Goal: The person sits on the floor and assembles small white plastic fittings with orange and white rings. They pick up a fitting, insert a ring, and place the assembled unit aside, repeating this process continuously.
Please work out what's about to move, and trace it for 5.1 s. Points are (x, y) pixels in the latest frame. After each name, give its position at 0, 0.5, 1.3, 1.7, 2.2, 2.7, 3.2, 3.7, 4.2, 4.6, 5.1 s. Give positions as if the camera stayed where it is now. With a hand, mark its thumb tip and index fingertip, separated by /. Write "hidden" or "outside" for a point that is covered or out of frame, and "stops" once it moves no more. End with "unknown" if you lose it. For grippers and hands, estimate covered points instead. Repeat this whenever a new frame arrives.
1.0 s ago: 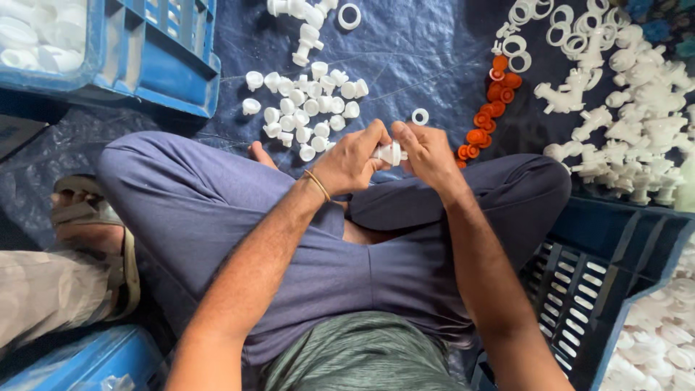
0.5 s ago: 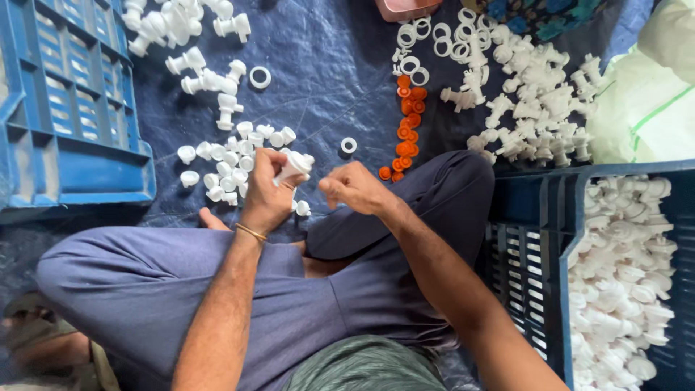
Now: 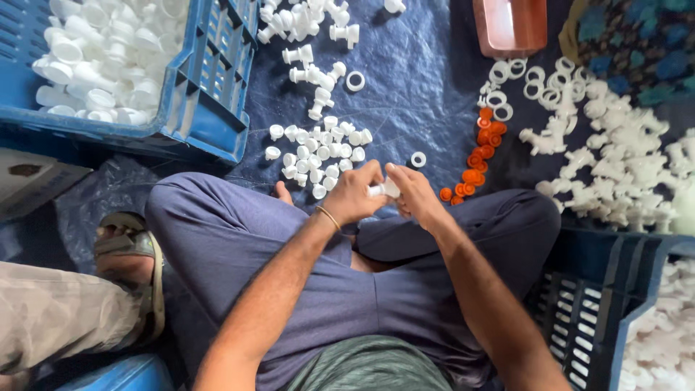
white plastic tap fitting: (320, 103) (320, 103) (320, 103) (320, 103) (320, 103) (316, 95) (316, 162) (355, 164) (355, 173) (360, 179) (372, 184)
orange round insert: hidden hidden hidden hidden hidden hidden hidden hidden (454, 145) (380, 172) (375, 182)
left hand: (389, 193)/(378, 177) (391, 198)/(378, 183) (388, 197)/(390, 173) (274, 259)/(312, 245) (307, 96)/(301, 93) (330, 100)/(314, 81) (329, 160)/(323, 149) (371, 168)/(357, 149) (373, 176)/(366, 160) (377, 179)/(377, 176) (382, 196)/(378, 175)
right hand: (388, 171)/(386, 181) (402, 166)/(399, 169) (400, 153)/(393, 160) (566, 160)/(537, 154) (503, 133)/(493, 140) (420, 143)/(422, 140) (432, 159)/(437, 146) (472, 137)/(483, 135) (457, 143)/(466, 128) (388, 175)/(387, 167) (382, 191)/(381, 182)

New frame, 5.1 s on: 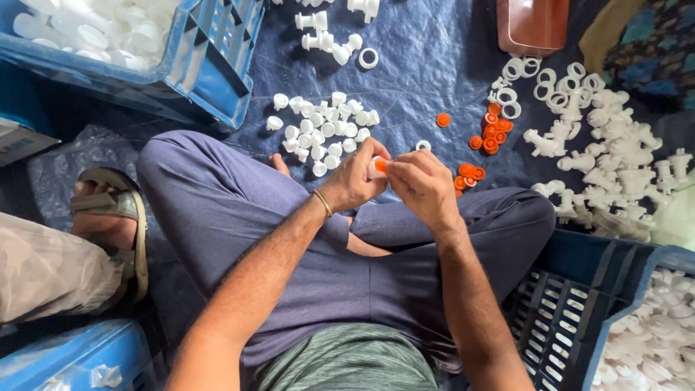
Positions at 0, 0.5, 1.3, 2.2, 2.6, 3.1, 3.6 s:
white plastic tap fitting: (377, 167) (370, 162) (311, 112) (375, 162) (381, 167) (363, 145) (360, 135)
orange round insert: (381, 165) (375, 160) (311, 109) (377, 160) hidden hidden hidden
small white plastic cap: hidden hidden (367, 138) (404, 155) (386, 163) (365, 141) (361, 131)
small white plastic ring: (424, 147) (424, 147) (424, 147) (424, 147) (424, 147) (424, 147) (409, 114)
left hand: (385, 181)/(384, 159) (377, 173)/(383, 153) (329, 121)/(322, 97) (392, 170)/(380, 149) (395, 179)/(392, 150) (377, 147)/(374, 134) (376, 132)/(368, 121)
right hand: (389, 175)/(390, 165) (396, 181)/(379, 168) (364, 146)/(363, 131) (408, 161)/(412, 151) (392, 166)/(396, 162) (428, 140)/(438, 123) (410, 123)/(409, 98)

